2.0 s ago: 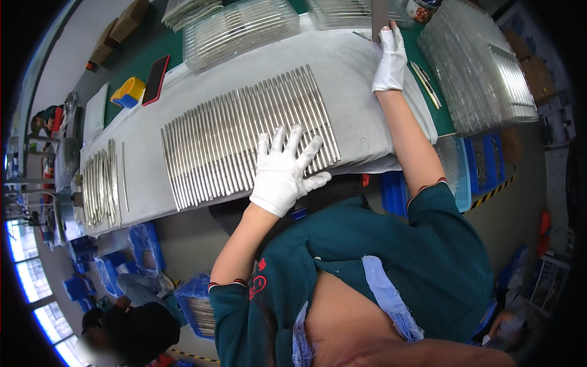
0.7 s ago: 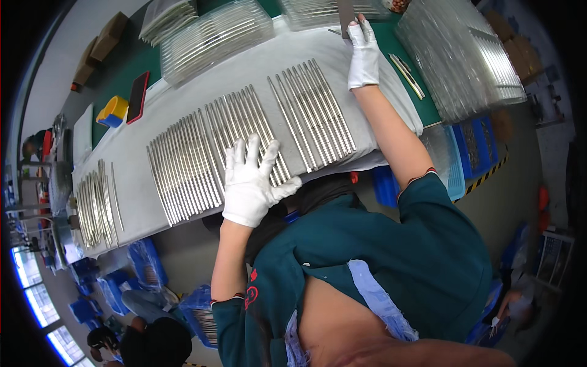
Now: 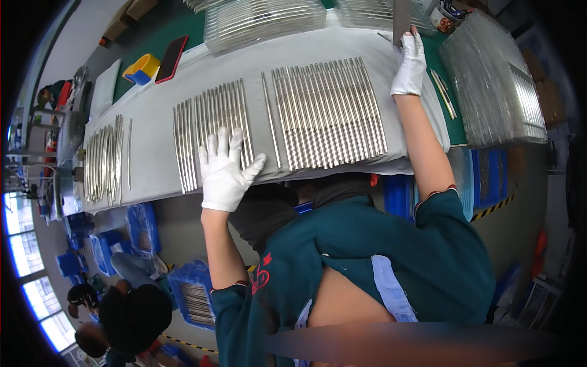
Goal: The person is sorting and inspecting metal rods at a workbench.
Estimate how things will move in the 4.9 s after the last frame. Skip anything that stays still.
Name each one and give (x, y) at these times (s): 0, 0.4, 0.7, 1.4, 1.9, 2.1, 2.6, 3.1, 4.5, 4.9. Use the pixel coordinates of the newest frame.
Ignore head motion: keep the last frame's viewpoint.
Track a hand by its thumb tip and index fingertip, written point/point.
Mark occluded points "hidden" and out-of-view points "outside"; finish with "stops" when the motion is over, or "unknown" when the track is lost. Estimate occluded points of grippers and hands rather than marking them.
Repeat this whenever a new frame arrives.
dark grey sanding block: (401, 21) (409, 22) (405, 21) (401, 21) (398, 21) (393, 21) (389, 23) (407, 22) (396, 22) (394, 21)
row of shiny metal rods: (280, 124) (280, 120) (285, 120) (287, 121) (290, 119) (291, 118) (298, 116) (284, 120) (273, 124) (272, 123)
left hand: (263, 160)/(235, 130) (237, 149)/(204, 122) (222, 145)/(195, 128) (259, 172)/(227, 136) (273, 179)/(250, 132) (274, 178)/(254, 130) (284, 174)/(268, 128) (278, 184)/(247, 149) (250, 180)/(211, 152) (266, 179)/(226, 147)
right hand: (407, 32)/(409, 25) (412, 34)/(413, 27) (411, 33)/(411, 28) (409, 33)/(410, 27) (402, 33)/(406, 27) (396, 31)/(403, 27) (387, 31)/(395, 27) (414, 36)/(415, 28) (404, 34)/(405, 27) (403, 33)/(403, 25)

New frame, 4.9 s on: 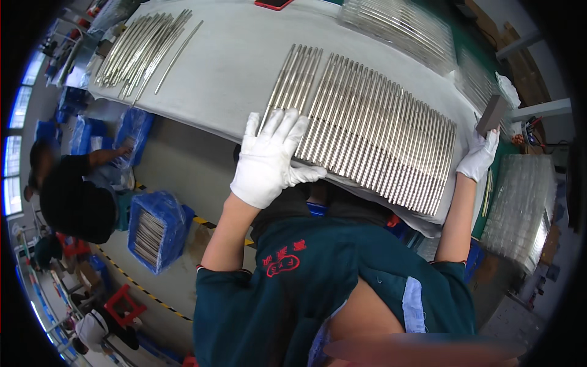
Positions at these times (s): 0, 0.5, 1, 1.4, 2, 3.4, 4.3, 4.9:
row of shiny metal rods: (362, 127) (362, 129) (363, 127) (364, 127) (363, 127) (360, 128) (375, 132) (365, 124)
left hand: (321, 173)/(300, 116) (300, 156)/(276, 108) (353, 195)/(349, 136) (325, 176)/(311, 120) (347, 190)/(340, 133) (356, 200)/(362, 147) (383, 219)/(405, 172) (379, 217)/(399, 168)

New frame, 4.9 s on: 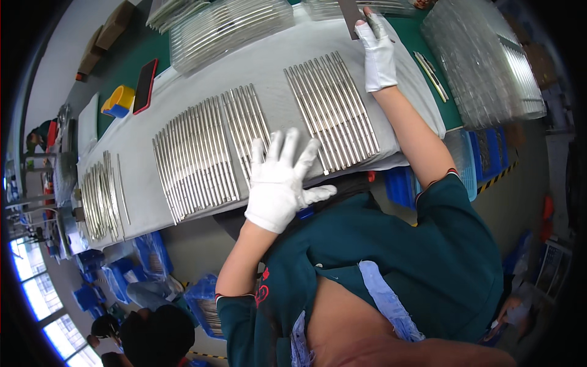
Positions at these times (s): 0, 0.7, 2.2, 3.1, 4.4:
dark grey sanding block: (351, 17) (360, 16) (240, 58) (324, 40) (278, 22)
row of shiny metal rods: (252, 136) (253, 139) (241, 145) (240, 146) (244, 119)
left hand: (332, 191)/(312, 139) (371, 189)/(370, 135) (340, 168)/(331, 136) (313, 187)/(294, 154) (374, 136)/(366, 116)
right hand: (360, 23)/(365, 11) (368, 20)/(367, 9) (251, 56)/(247, 44) (335, 55)/(335, 26) (297, 14)/(290, 14)

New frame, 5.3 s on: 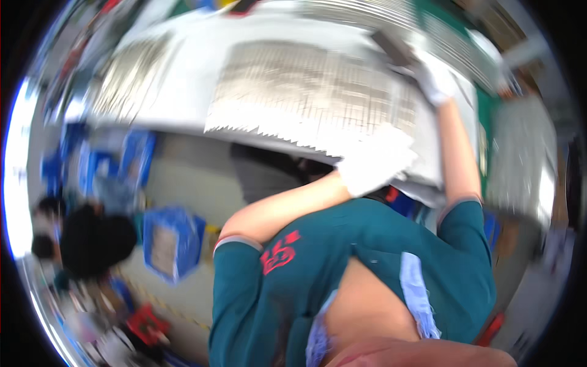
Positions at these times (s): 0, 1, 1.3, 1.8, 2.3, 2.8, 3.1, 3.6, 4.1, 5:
dark grey sanding block: (393, 49) (446, 101) (445, 120) (445, 122) (441, 126) (427, 135) (422, 132) (408, 126) (416, 132) (397, 52)
row of shiny metal rods: (312, 99) (332, 105) (330, 105) stops
left hand: (403, 165)/(408, 156) (386, 176)/(402, 162) (383, 176)/(400, 162) (376, 173)/(394, 157) (378, 173)/(396, 157) (391, 188)/(394, 173) (395, 189)/(395, 174) (398, 189)/(396, 177) (395, 187)/(394, 177) (389, 191)/(398, 170)
right hand: (417, 50)/(402, 46) (447, 116)/(461, 96) (442, 136)/(459, 115) (446, 136)/(469, 125) (439, 145)/(456, 121) (441, 149)/(444, 117) (435, 149)/(431, 119) (423, 147)/(419, 116) (429, 151)/(426, 120) (412, 66)/(415, 42)

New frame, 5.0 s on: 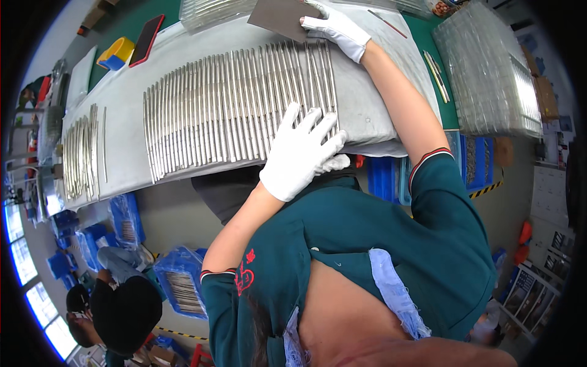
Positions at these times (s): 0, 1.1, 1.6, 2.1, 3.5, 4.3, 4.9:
dark grey sanding block: (283, 17) (271, 23) (311, 90) (322, 39) (268, 24) (261, 31) (230, 31)
left hand: (341, 157)/(340, 133) (316, 154)/(326, 134) (331, 154)/(333, 141) (328, 151)/(326, 140) (349, 154)/(343, 136) (348, 152)/(339, 133) (317, 160)/(304, 114)
right hand: (303, 22)/outside (286, 32)/(283, 1) (342, 94)/(318, 70) (344, 54)/(333, 14) (286, 27)/(279, 8) (274, 35)/(267, 11) (243, 28)/(234, 16)

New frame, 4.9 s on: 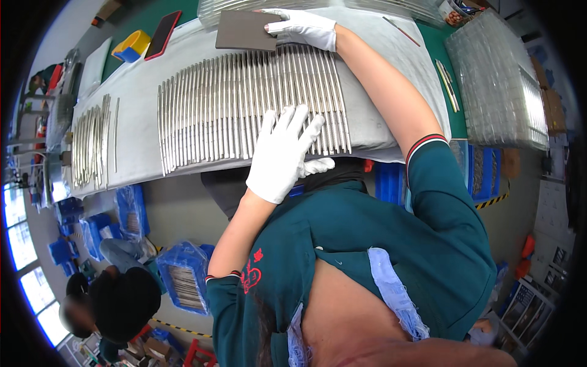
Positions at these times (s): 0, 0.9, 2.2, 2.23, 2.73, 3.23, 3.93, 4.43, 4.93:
dark grey sanding block: (248, 30) (225, 30) (221, 21) (232, 21) (318, 23) (340, 13) (332, 18) (290, 57) (294, 37)
row of shiny metal rods: (250, 106) (249, 107) (254, 106) (252, 108) (265, 105) (263, 105) (260, 107) (260, 112) (254, 101)
left hand: (327, 163)/(317, 116) (310, 169)/(291, 116) (185, 112)/(159, 109) (184, 110)/(159, 109) (196, 100)/(175, 99) (250, 139)/(233, 115) (273, 160)/(259, 131) (285, 141)/(274, 123) (294, 121)/(278, 114)
right hand: (261, 29)/(252, 16) (238, 28)/(231, 16) (254, 26)/outside (266, 27)/outside (328, 38)/(343, 11) (344, 29)/(363, 5) (339, 33)/(353, 8) (307, 53)/(287, 33) (316, 36)/(292, 17)

